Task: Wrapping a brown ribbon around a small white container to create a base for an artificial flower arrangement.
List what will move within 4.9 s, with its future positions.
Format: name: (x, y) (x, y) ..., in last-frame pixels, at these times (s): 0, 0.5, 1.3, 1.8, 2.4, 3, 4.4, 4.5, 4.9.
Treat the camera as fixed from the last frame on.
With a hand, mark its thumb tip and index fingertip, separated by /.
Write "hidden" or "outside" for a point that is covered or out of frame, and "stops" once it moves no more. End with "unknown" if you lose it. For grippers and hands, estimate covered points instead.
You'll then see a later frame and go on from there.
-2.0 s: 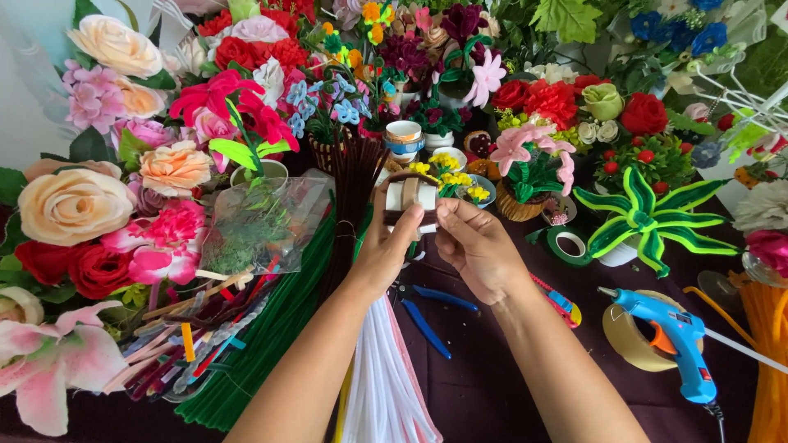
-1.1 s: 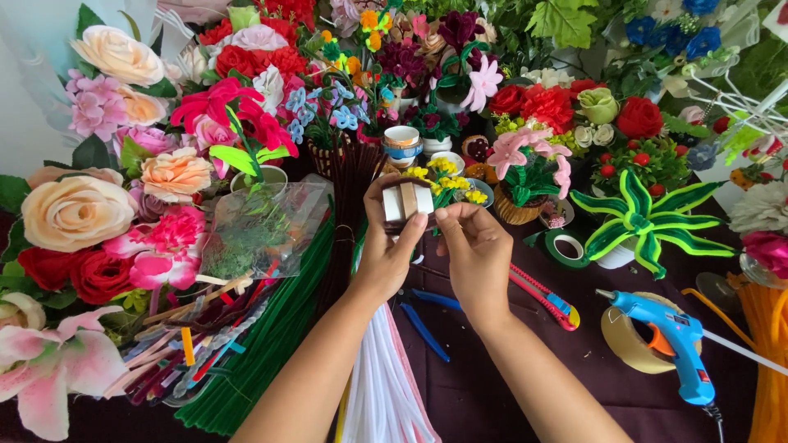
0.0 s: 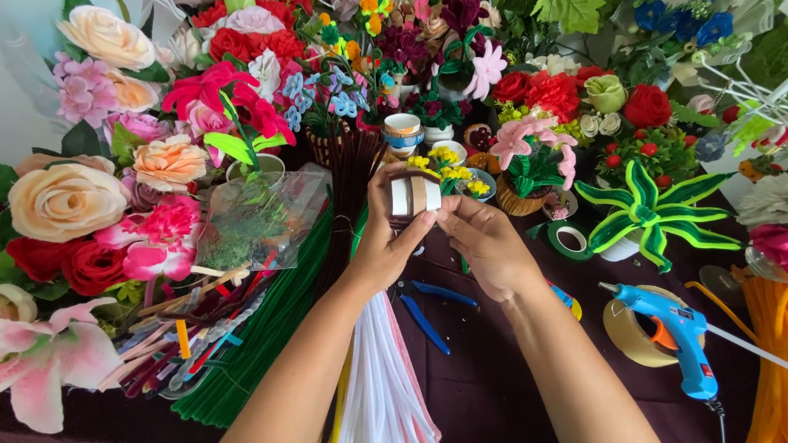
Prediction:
brown pipe cleaner ribbon: (437, 217) (432, 211) (430, 222) (441, 212) (424, 230) (416, 240) (568, 247) (565, 249) (552, 246)
left hand: (433, 218)/(404, 168) (436, 214)/(394, 161) (427, 201)/(404, 168) (423, 220)/(403, 161) (418, 233)/(426, 172) (426, 240)/(429, 176) (419, 225)/(420, 163) stops
right hand: (425, 209)/(425, 214) (441, 210)/(435, 206) (433, 215)/(437, 209) (458, 209)/(449, 199) (437, 225)/(434, 223) (426, 235)/(427, 233) (468, 210)/(456, 205) (465, 211)/(452, 207) (454, 213)/(448, 215)

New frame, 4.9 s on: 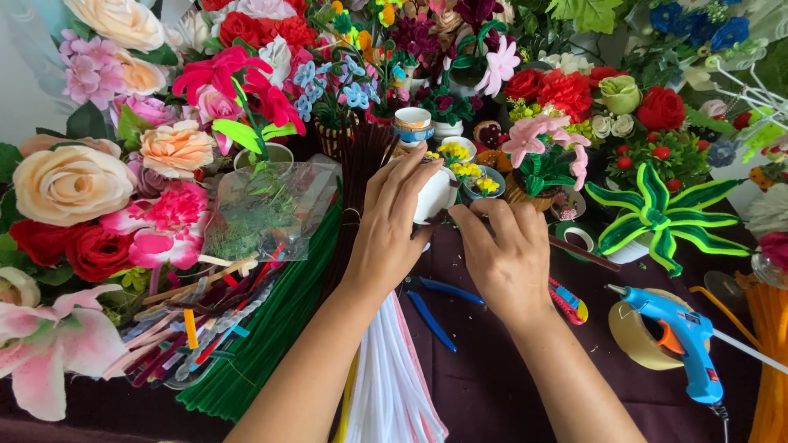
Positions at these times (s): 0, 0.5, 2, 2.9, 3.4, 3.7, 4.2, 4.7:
small white container: (433, 194) (434, 195) (425, 197) (428, 194) (426, 194) (425, 198) (399, 189) (398, 184)
brown pipe cleaner ribbon: (566, 247) (562, 247) (433, 218) (430, 213) (430, 217) (437, 218) (475, 154) (482, 170)
blue-handled cutters: (430, 300) (430, 300) (430, 300) (430, 300) (430, 300) (430, 300) (425, 300) (456, 233)
left hand: (427, 225)/(439, 160) (427, 223)/(440, 161) (423, 191)/(414, 168) (417, 185)/(416, 174) (429, 196)/(421, 175) (436, 208)/(421, 184) (403, 175)/(391, 164) (414, 182)/(391, 164)
right hand: (467, 210)/(460, 212) (461, 211)/(458, 214) (451, 219)/(438, 205) (451, 215)/(443, 208) (447, 217)/(443, 210) (451, 215)/(448, 209) (426, 340)/(436, 275) (445, 244)/(434, 230)

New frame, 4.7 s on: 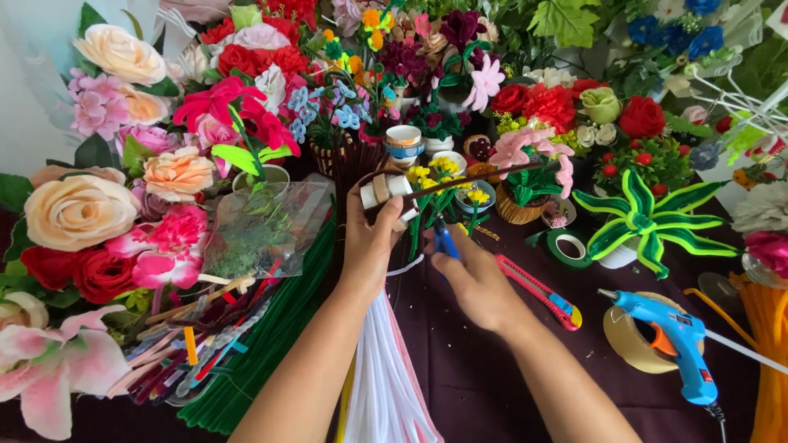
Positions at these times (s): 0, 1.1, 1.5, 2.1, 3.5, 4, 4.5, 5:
small white container: (388, 197) (398, 201) (374, 190) (423, 212) (424, 215) stops
brown pipe cleaner ribbon: (468, 181) (477, 204) (392, 200) (446, 232) stops
blue-handled cutters: (445, 242) (442, 257) (416, 293) (422, 307) stops
left hand: (403, 195)/(381, 179) (417, 207)/(391, 179) (383, 193)/(364, 177) (441, 230)/(416, 181) (445, 235)/(410, 181) (445, 237)/(412, 182) (444, 237)/(416, 182) (446, 241)/(421, 185)
right hand: (435, 253)/(426, 240) (437, 239)/(424, 264) (405, 310)/(431, 279) (458, 225)/(448, 223) (451, 229)/(451, 229) (437, 231)/(440, 225) (439, 231)/(441, 228) (439, 231)/(435, 233)

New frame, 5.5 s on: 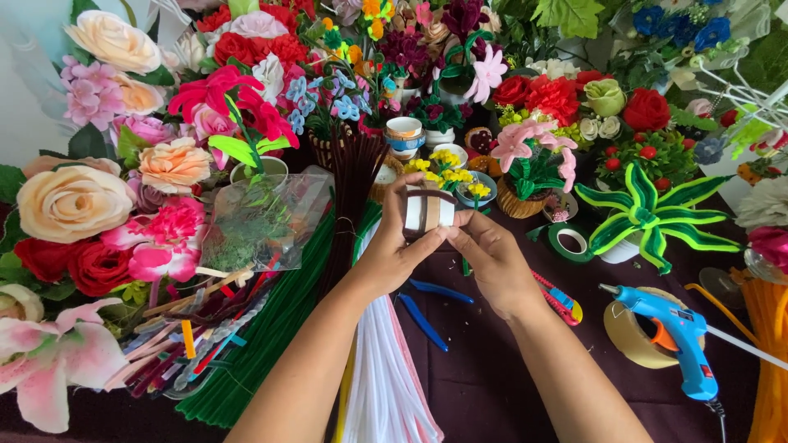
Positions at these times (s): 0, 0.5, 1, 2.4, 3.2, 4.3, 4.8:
small white container: (430, 213) (434, 208) (417, 201) (417, 205) (415, 201) (418, 205) (410, 201)
brown pipe cleaner ribbon: (448, 230) (444, 232) (425, 216) (441, 217) (438, 216) (433, 223) (416, 210)
left hand: (443, 234)/(422, 177) (431, 218)/(422, 166) (414, 203)/(413, 169) (422, 224)/(427, 176) (437, 228)/(414, 169) (431, 213)/(412, 181) (438, 218)/(404, 180)
right hand: (439, 224)/(435, 228) (453, 220)/(447, 227) (452, 226)/(451, 216) (459, 222)/(454, 220) (465, 226)/(443, 217) (450, 226)/(443, 221) (457, 223)/(452, 221)

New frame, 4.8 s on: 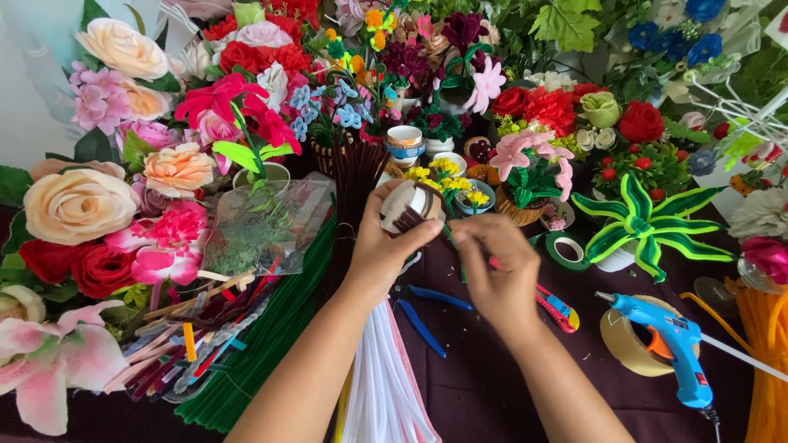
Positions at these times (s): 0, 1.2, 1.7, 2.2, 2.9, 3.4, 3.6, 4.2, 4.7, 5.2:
small white container: (410, 209) (428, 226) (433, 239) (406, 208) (421, 213) (422, 215) (420, 218) (387, 201) (370, 191) (390, 200)
brown pipe cleaner ribbon: (416, 218) (445, 247) (435, 264) (416, 219) (421, 231) (429, 238) (429, 237) (441, 193) (424, 173) (447, 192)
blue-handled cutters: (420, 306) (420, 306) (420, 306) (420, 306) (420, 306) (420, 306) (420, 306) (420, 306) (441, 255) (436, 249)
left hand: (437, 226)/(405, 188) (441, 255)/(432, 190) (438, 271)/(446, 206) (437, 231)/(403, 184) (403, 203)/(410, 197) (433, 225)/(425, 195) (432, 225)/(421, 204) (400, 195)/(385, 187) (383, 187)/(367, 180) (406, 201)/(386, 186)
right hand: (456, 231)/(451, 229) (459, 255)/(455, 236) (452, 265)/(449, 254) (439, 246)/(447, 226) (442, 239)/(436, 225) (444, 237)/(436, 223) (444, 236)/(437, 223) (408, 302)/(428, 266) (437, 272)/(439, 253) (437, 252)/(423, 242)

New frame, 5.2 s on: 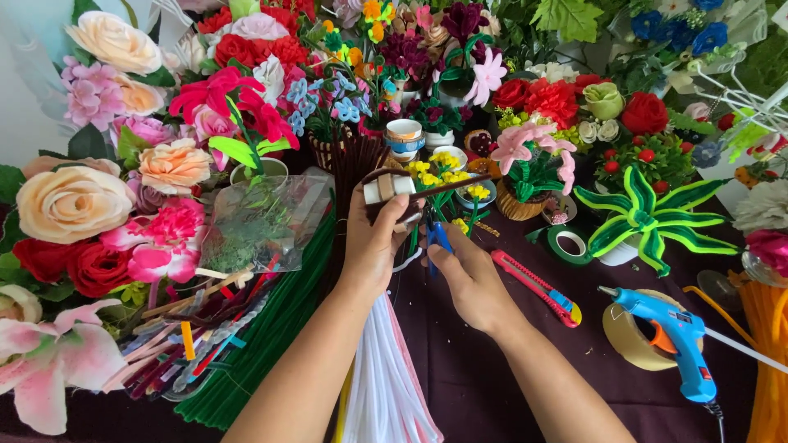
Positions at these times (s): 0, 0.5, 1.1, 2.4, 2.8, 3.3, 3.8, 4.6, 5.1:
small white container: (390, 194) (393, 196) (369, 188) (425, 210) (423, 207) (425, 209) (429, 212) (413, 204) (416, 210)
brown pipe cleaner ribbon: (448, 186) (454, 189) (389, 197) (445, 241) (444, 240) (447, 234) (452, 234) (424, 219) (441, 225)
blue-handled cutters: (437, 244) (436, 251) (428, 264) (424, 300) stops
left hand: (406, 195)/(386, 180) (411, 198)/(390, 177) (388, 188)/(368, 175) (437, 227)/(422, 181) (443, 225)/(413, 175) (443, 227)/(415, 175) (443, 230)/(421, 179) (421, 205)/(412, 189) (436, 231)/(418, 171)
right hand: (438, 246)/(424, 237) (437, 238)/(419, 254) (414, 277)/(438, 257) (453, 224)/(454, 225) (443, 225)/(443, 218) (439, 229)/(440, 225) (452, 228)/(442, 218) (492, 209)/(487, 206) (477, 225)/(461, 219)

